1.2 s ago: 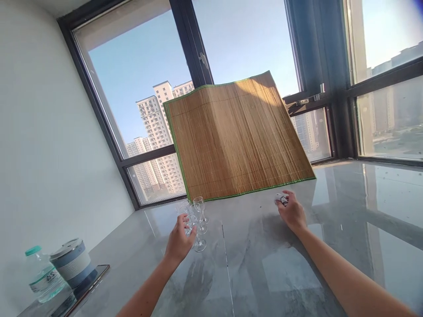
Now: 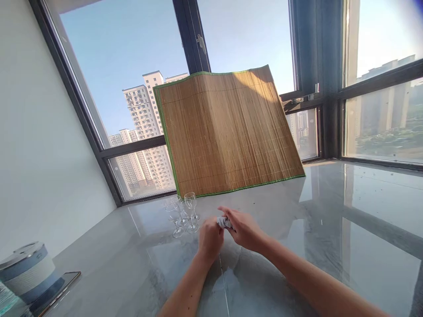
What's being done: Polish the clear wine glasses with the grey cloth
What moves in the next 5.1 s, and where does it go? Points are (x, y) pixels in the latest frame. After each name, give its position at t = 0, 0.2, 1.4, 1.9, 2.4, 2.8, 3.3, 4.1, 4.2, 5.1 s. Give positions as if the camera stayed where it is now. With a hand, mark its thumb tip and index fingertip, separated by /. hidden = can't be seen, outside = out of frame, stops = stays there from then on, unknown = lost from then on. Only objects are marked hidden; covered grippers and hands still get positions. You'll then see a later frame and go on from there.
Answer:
grey cloth: (225, 223) (240, 207) (256, 216) (234, 221) (234, 218) (254, 202) (252, 204) (235, 218) (232, 222) (238, 215)
clear wine glass: (221, 224) (233, 213) (236, 216) (225, 214) (229, 216) (248, 200) (246, 198) (243, 196) stops
clear wine glass: (190, 217) (190, 217) (190, 217) (190, 217) (190, 217) (190, 217) (201, 218) (222, 219) (221, 220) (218, 216)
left hand: (219, 225)/(223, 227) (225, 227)/(228, 224) (232, 225)/(235, 222) (225, 218)/(229, 215) unknown
right hand: (229, 225)/(219, 207) (241, 210)/(237, 195) (250, 207)/(241, 195) (231, 215)/(235, 204) (229, 222)/(232, 206) (252, 205)/(257, 194) (251, 206)/(255, 196) (237, 225)/(231, 205) (236, 227)/(227, 209) (237, 219)/(236, 201)

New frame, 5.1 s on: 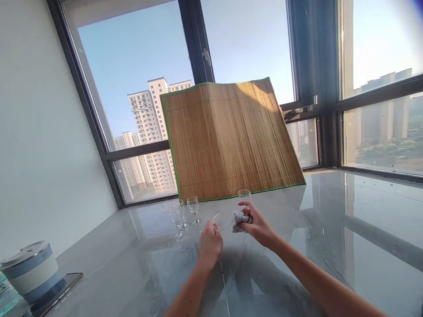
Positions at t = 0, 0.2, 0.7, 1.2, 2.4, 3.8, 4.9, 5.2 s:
grey cloth: (240, 220) (239, 219) (239, 228) (236, 224) (253, 220) (210, 224) (223, 228) (224, 228)
clear wine glass: (220, 221) (218, 220) (223, 231) (216, 224) (252, 211) stops
clear wine glass: (176, 224) (176, 224) (176, 224) (176, 224) (176, 218) (202, 223) (212, 226) (213, 227)
left hand: (216, 225)/(219, 227) (213, 227)/(215, 228) (219, 236)/(222, 230) (224, 234)/(222, 223) (178, 226)/(164, 223) (198, 231)/(201, 218) (208, 235)/(213, 218) (208, 235)/(215, 218)
right hand: (239, 224)/(239, 206) (236, 223)/(237, 207) (238, 234)/(232, 213) (234, 226)/(236, 208) (247, 219)/(255, 209) (214, 231)/(206, 210) (225, 233)/(219, 214) (226, 235)/(221, 214)

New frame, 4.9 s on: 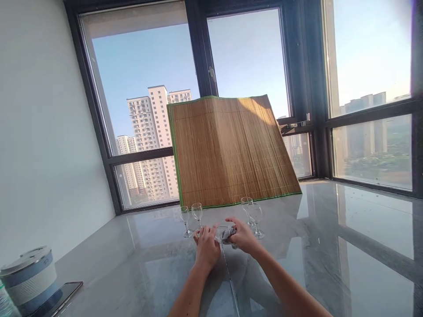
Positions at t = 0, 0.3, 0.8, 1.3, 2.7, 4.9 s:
grey cloth: (228, 234) (229, 235) (229, 235) (231, 235) (236, 228) (228, 241)
clear wine glass: (217, 233) (218, 234) (216, 232) (216, 231) (233, 217) (235, 212)
clear wine glass: (185, 221) (185, 221) (185, 221) (185, 221) (184, 219) (207, 223)
left hand: (214, 242)/(218, 225) (213, 242)/(220, 225) (213, 239)/(216, 224) (212, 238)/(215, 226) (188, 223)/(177, 221) (203, 232)/(206, 229)
right hand: (231, 239)/(224, 221) (231, 241)/(225, 221) (227, 229)/(224, 215) (227, 226)/(225, 214) (237, 229)/(238, 219) (238, 247)/(225, 225)

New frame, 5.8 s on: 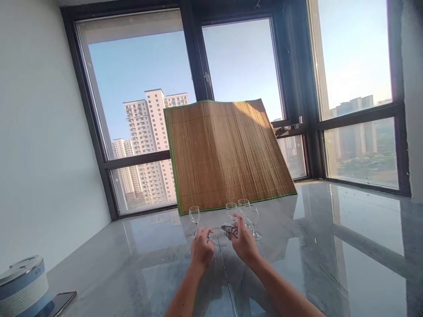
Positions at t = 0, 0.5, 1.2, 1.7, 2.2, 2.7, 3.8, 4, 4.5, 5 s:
grey cloth: (230, 231) (229, 238) (233, 221) (231, 222) (216, 260) (224, 247) (216, 242) (215, 245) (213, 238) (225, 228)
clear wine glass: (218, 233) (220, 235) (218, 232) (221, 235) (220, 234) (229, 226) (240, 224) stops
clear wine glass: (195, 218) (195, 218) (195, 218) (195, 218) (195, 218) (195, 220) (209, 225) (204, 225) (212, 232) (216, 235)
left hand: (207, 240)/(213, 233) (210, 241)/(216, 228) (221, 241)/(221, 232) (222, 242)/(225, 232) (190, 232)/(186, 228) (197, 229)/(190, 224) (206, 231)/(207, 230) (203, 232)/(204, 231) (208, 235)/(211, 233) (209, 234)/(216, 232)
right hand: (235, 233)/(232, 216) (231, 240)/(230, 218) (233, 219)/(237, 205) (233, 228)/(232, 217) (226, 262)/(213, 248) (233, 252)/(226, 246) (224, 245)/(218, 218) (222, 249)/(214, 220) (223, 246)/(211, 227) (233, 232)/(226, 217)

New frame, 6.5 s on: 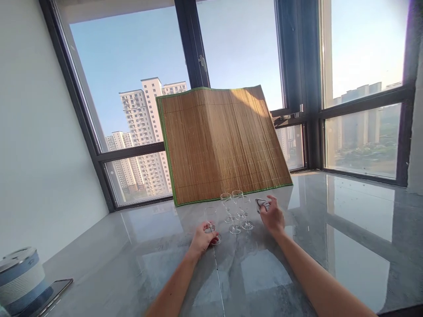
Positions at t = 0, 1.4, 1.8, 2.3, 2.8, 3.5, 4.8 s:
clear wine glass: (232, 216) (232, 216) (232, 216) (232, 216) (232, 216) (232, 216) (181, 228)
clear wine glass: (211, 232) (216, 217) (205, 214) (185, 214) stops
left hand: (222, 231)/(216, 223) (225, 243)/(225, 228) (209, 232)/(209, 224) (192, 228)/(194, 223) (213, 233)/(212, 231) (245, 249)/(242, 229) (199, 259)/(195, 250)
right hand: (265, 206)/(269, 197) (263, 207)/(265, 200) (263, 208)/(265, 201) (264, 208)/(266, 202) (262, 209)/(263, 202) (262, 208)/(262, 201) (264, 211)/(260, 209)

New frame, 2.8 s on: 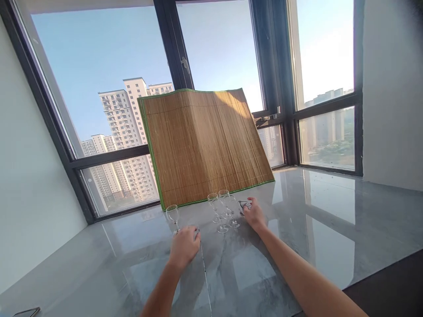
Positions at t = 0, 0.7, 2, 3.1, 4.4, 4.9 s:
grey cloth: (245, 206) (244, 206) (245, 210) (244, 207) (219, 227) (212, 224)
clear wine glass: (231, 210) (231, 210) (231, 210) (167, 239) stops
clear wine glass: (220, 215) (219, 216) (168, 233) stops
left hand: (200, 235)/(200, 232) (231, 247)/(228, 227) (186, 263)/(183, 254) (182, 276)/(180, 257) (178, 272)/(178, 260) (181, 271)/(178, 248)
right hand: (247, 206)/(248, 199) (246, 205)/(247, 199) (248, 208)/(245, 207) (248, 207)/(246, 204) (218, 231)/(217, 226) (210, 226)/(208, 221)

